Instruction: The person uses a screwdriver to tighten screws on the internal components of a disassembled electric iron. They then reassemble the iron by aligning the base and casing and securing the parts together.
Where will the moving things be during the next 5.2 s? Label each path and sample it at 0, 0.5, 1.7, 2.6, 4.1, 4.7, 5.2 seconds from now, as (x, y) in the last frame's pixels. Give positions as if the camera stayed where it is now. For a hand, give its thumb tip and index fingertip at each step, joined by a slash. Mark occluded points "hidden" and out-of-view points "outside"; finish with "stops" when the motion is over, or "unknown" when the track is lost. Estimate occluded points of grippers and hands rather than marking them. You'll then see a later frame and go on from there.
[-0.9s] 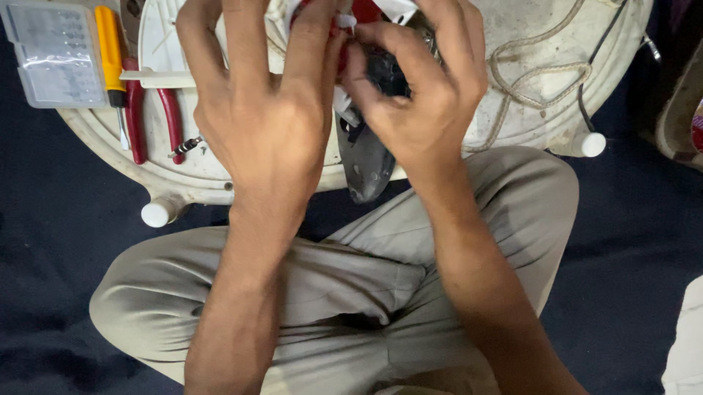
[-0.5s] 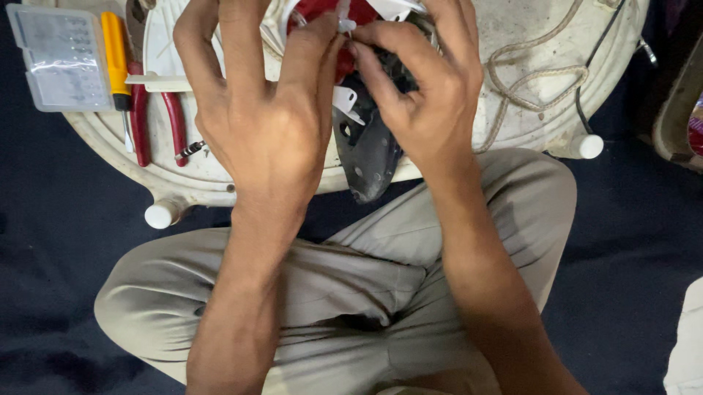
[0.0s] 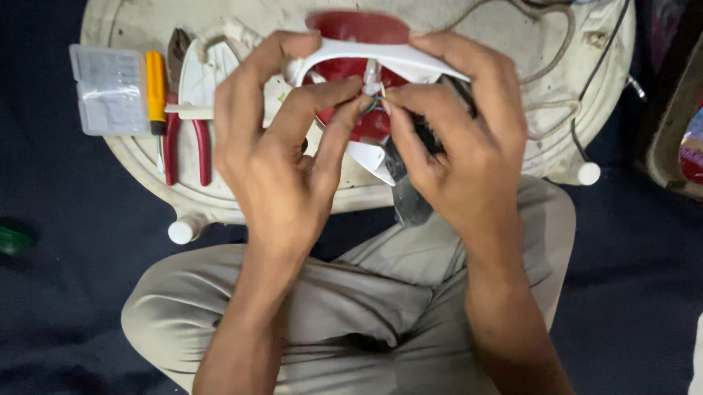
red and white iron casing: (362, 77) (357, 64) (351, 56) (346, 88) (338, 63) (342, 54) (340, 55)
dark gray iron base: (415, 165) (415, 165) (401, 160) (370, 203) (351, 196) (350, 192) (355, 190)
left hand: (359, 107)/(345, 86) (351, 101)/(340, 87) (351, 94)/(343, 86) (344, 115)/(358, 89) (350, 79)/(332, 40) (343, 71)/(339, 38) (353, 56)/(328, 34)
right hand: (392, 109)/(402, 97) (383, 96)/(413, 47) (394, 83)/(414, 44) (391, 87)/(440, 66) (379, 114)/(371, 81) (365, 114)/(373, 96) (365, 108)/(375, 92)

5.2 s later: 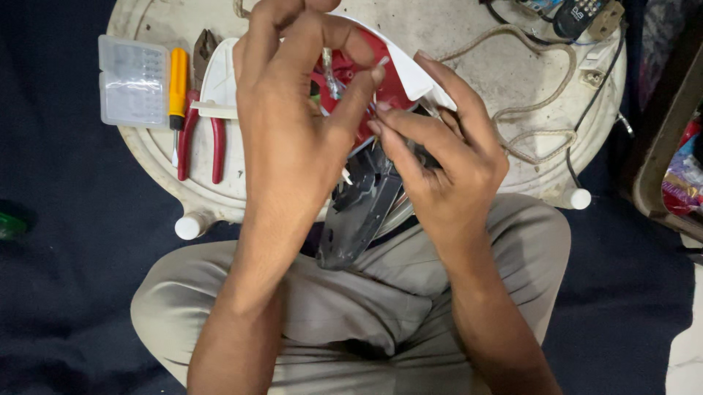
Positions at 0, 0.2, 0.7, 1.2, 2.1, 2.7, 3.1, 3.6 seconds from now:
red and white iron casing: (362, 75) (363, 76) (369, 78) (365, 75) (372, 78) (390, 91) (386, 93) (380, 89)
dark gray iron base: (368, 195) (373, 195) (367, 195) (369, 193) (377, 195) (393, 198) (383, 205) (362, 201)
green precision screwdriver: (208, 177) (208, 177) (208, 177) (208, 177) (208, 177) (208, 177) (214, 155) (219, 135)
left hand: (375, 76)/(355, 55) (378, 78)/(362, 54) (356, 106)/(375, 60) (355, 105)/(374, 68) (368, 104)/(363, 73) (375, 106)/(377, 86) (372, 57)/(364, 43) (187, 59)/(209, 42)
right hand: (380, 122)/(391, 108) (372, 125)/(393, 112) (381, 113)/(393, 109) (377, 112)/(394, 106) (382, 114)/(410, 99) (391, 111)/(430, 68) (396, 114)/(417, 65) (395, 113)/(412, 67)

